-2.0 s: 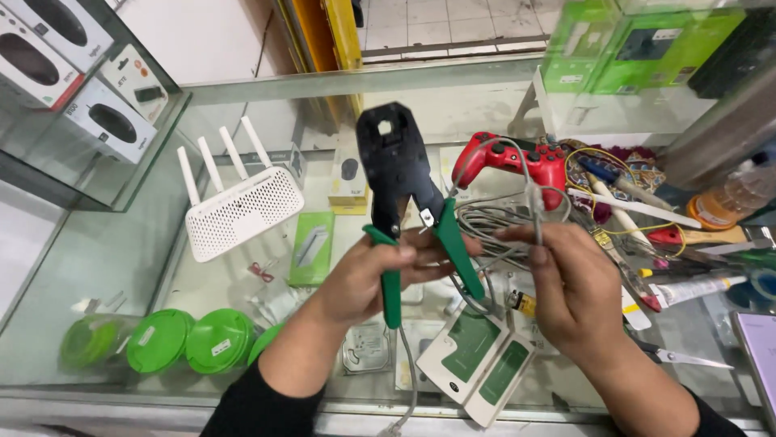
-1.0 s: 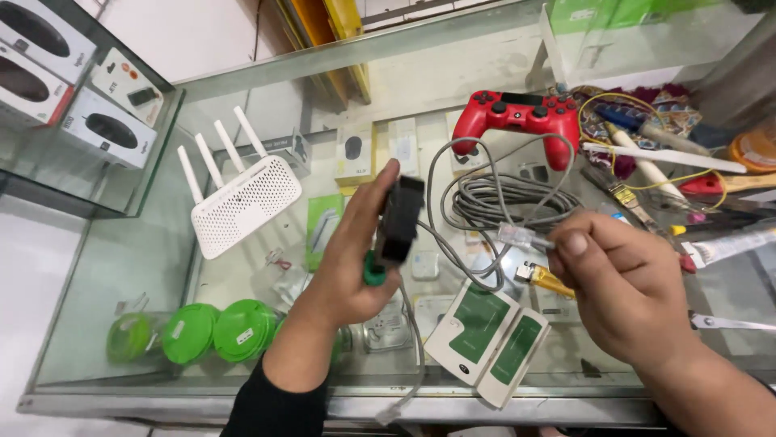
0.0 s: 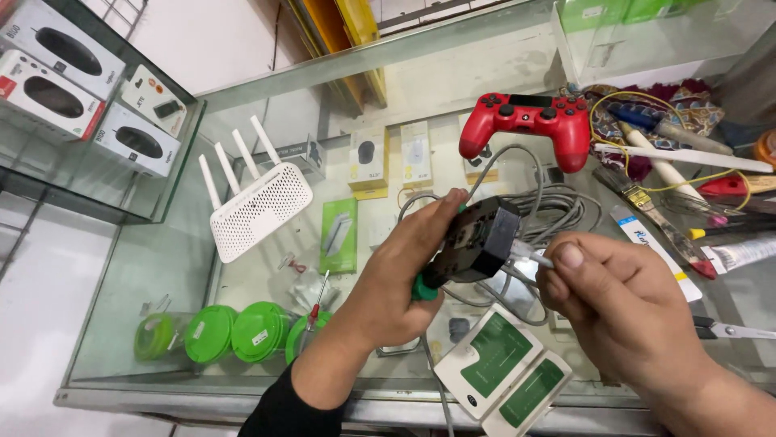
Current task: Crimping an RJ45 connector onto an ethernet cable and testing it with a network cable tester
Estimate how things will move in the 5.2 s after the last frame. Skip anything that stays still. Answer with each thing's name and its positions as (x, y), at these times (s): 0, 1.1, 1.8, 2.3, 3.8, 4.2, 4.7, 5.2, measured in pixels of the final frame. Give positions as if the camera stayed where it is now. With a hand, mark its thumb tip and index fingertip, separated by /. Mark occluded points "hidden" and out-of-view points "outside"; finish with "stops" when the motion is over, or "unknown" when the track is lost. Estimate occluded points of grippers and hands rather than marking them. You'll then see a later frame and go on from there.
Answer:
green-handled crimping tool: (466, 246) (334, 197) (450, 236) (461, 228) (472, 236) (469, 241) (488, 245) (460, 237)
grey ethernet cable: (548, 216) (501, 234) (506, 255) (501, 257) (520, 260) (508, 264) (538, 230) (502, 275)
left hand: (427, 292)/(457, 198) (358, 256)/(356, 200) (415, 308)/(455, 227) (419, 298)/(450, 198) (437, 301)/(468, 213) (455, 294)/(472, 223) (424, 309)/(488, 248) (446, 285)/(434, 191)
right hand: (562, 248)/(563, 297) (582, 206)/(569, 206) (538, 249)/(524, 266) (548, 228)/(525, 256) (540, 246)/(515, 259) (533, 245)/(519, 271) (523, 252)/(530, 281) (531, 236)/(507, 248)

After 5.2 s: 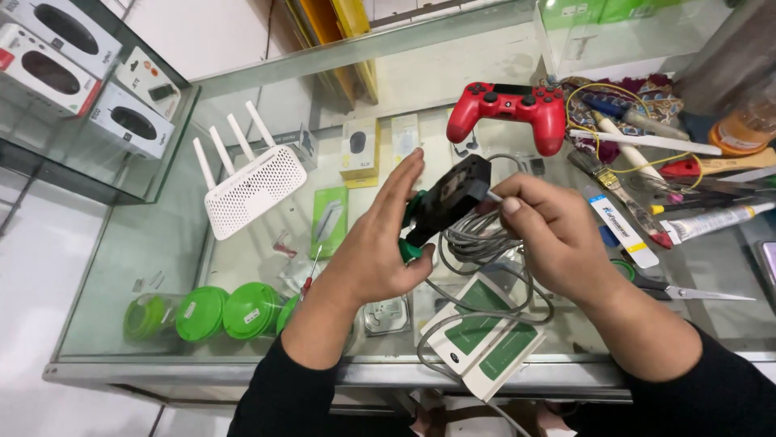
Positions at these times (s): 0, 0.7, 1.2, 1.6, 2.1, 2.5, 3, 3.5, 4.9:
left hand: (430, 249)/(421, 161) (420, 252)/(446, 177) (428, 248)/(442, 194) (435, 243)/(429, 226) (428, 287)/(427, 169) (409, 251)/(447, 163) (409, 265)/(443, 176) (415, 265)/(446, 186) (447, 254)/(437, 244)

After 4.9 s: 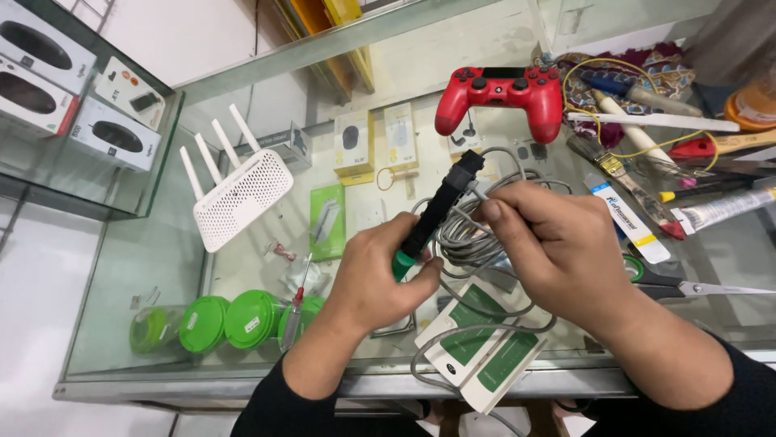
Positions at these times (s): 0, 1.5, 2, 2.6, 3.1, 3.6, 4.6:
green-handled crimping tool: (438, 209) (436, 212) (430, 210) (434, 207) (415, 201) (182, 303) (208, 302)
grey ethernet cable: (470, 238) (465, 238) (466, 247) (467, 254) (472, 252) (473, 243) (475, 242)
left hand: (434, 262)/(423, 251) (424, 262)/(410, 263) (398, 282)/(414, 200) (405, 269)/(411, 215) (387, 268)/(394, 210) (173, 323)/(177, 312) (195, 317)/(189, 321)
right hand: (492, 208)/(486, 218) (485, 208)/(484, 228) (487, 190)/(480, 215) (482, 182)/(474, 199) (486, 182)/(478, 202) (501, 164)/(491, 181) (511, 168)/(500, 182)

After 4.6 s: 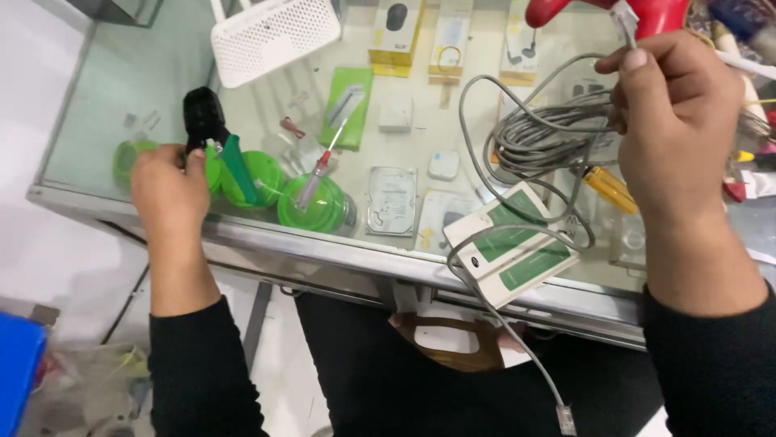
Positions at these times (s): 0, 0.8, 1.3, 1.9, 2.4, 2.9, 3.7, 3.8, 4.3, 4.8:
green-handled crimping tool: (213, 141) (186, 151) stops
grey ethernet cable: (548, 137) (557, 132) (563, 132) (507, 118) (466, 194) (513, 163) (530, 129) (525, 129) (533, 135) (507, 126)
white and green network cable tester: (510, 244) (510, 244) (510, 244) (510, 244) (510, 244) (510, 244) (505, 249) (507, 251) (411, 177) (461, 21)
small grey cable jacket offcut: (130, 120) hidden hidden (33, 197) hidden hidden hidden hidden hidden hidden
left hand: (197, 153)/(188, 156) (112, 118)/(100, 91) (121, 133)/(134, 114) (54, 179)/(37, 171) outside unknown
right hand: (636, 53)/(609, 72) (495, 360)/(489, 353) (523, 329)/(524, 339) (497, 299)/(497, 300) (495, 208)/(489, 211) (598, 107)/(570, 125) (739, 0)/(699, 26) (727, 3)/(686, 29) (698, 13)/(672, 37) (550, 103)/(535, 96)

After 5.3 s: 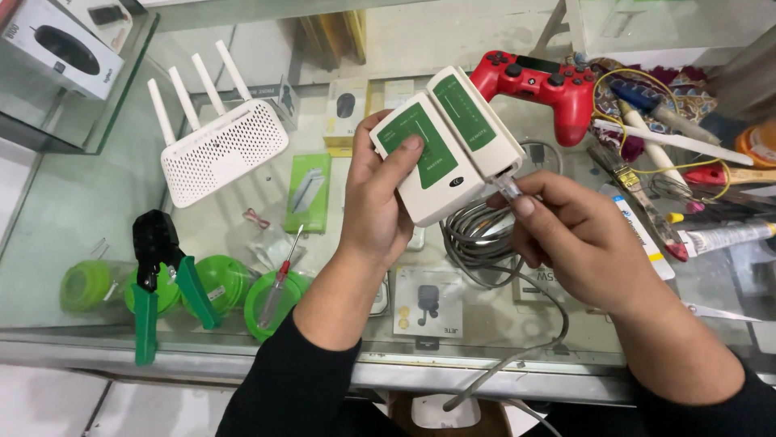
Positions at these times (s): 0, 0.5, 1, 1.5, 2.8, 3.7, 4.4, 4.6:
grey ethernet cable: (480, 233) (488, 234) (492, 233) (493, 235) (492, 247) (498, 275) (482, 244) (484, 246)
white and green network cable tester: (445, 143) (447, 146) (449, 143) (453, 144) (430, 210) (519, 196) (449, 145) (455, 154)
left hand: (414, 142)/(397, 123) (421, 149)/(391, 124) (429, 149)/(404, 111) (435, 150)/(409, 113) (413, 226)/(450, 145) (512, 195)/(548, 94) (426, 146)/(417, 107) (438, 155)/(430, 114)
right hand: (519, 205)/(500, 212) (534, 192)/(514, 203) (543, 183)/(519, 194) (543, 179)/(520, 197) (505, 234)/(497, 222) (515, 239)/(507, 214) (515, 212)/(517, 232) (516, 221)/(522, 246)

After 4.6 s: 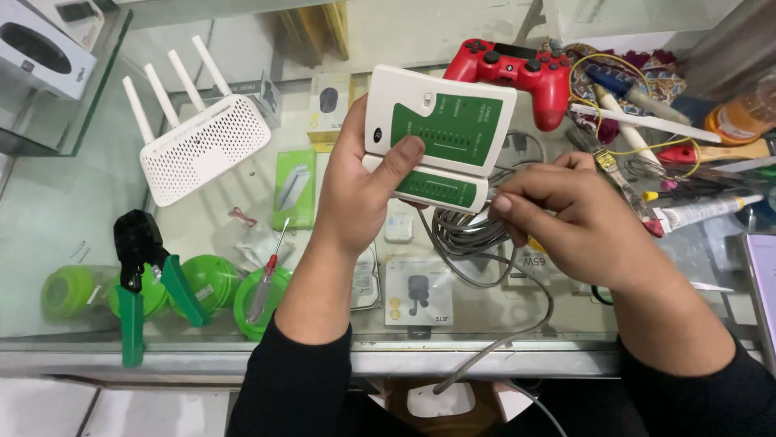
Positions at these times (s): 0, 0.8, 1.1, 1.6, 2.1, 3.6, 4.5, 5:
grey ethernet cable: (468, 228) (475, 224) (477, 223) (480, 230) (492, 213) (485, 227) (477, 230) (469, 232)
white and green network cable tester: (436, 137) (378, 154) (362, 158) (380, 118) (423, 123) (435, 144) (438, 138) (445, 146)
right hand: (498, 202)/(505, 226) (736, 324)/(706, 308) outside/(581, 425) (685, 178)/(667, 142) (525, 138)/(508, 132) (493, 161)/(487, 177) (516, 164)/(511, 192) (518, 168)/(521, 199)

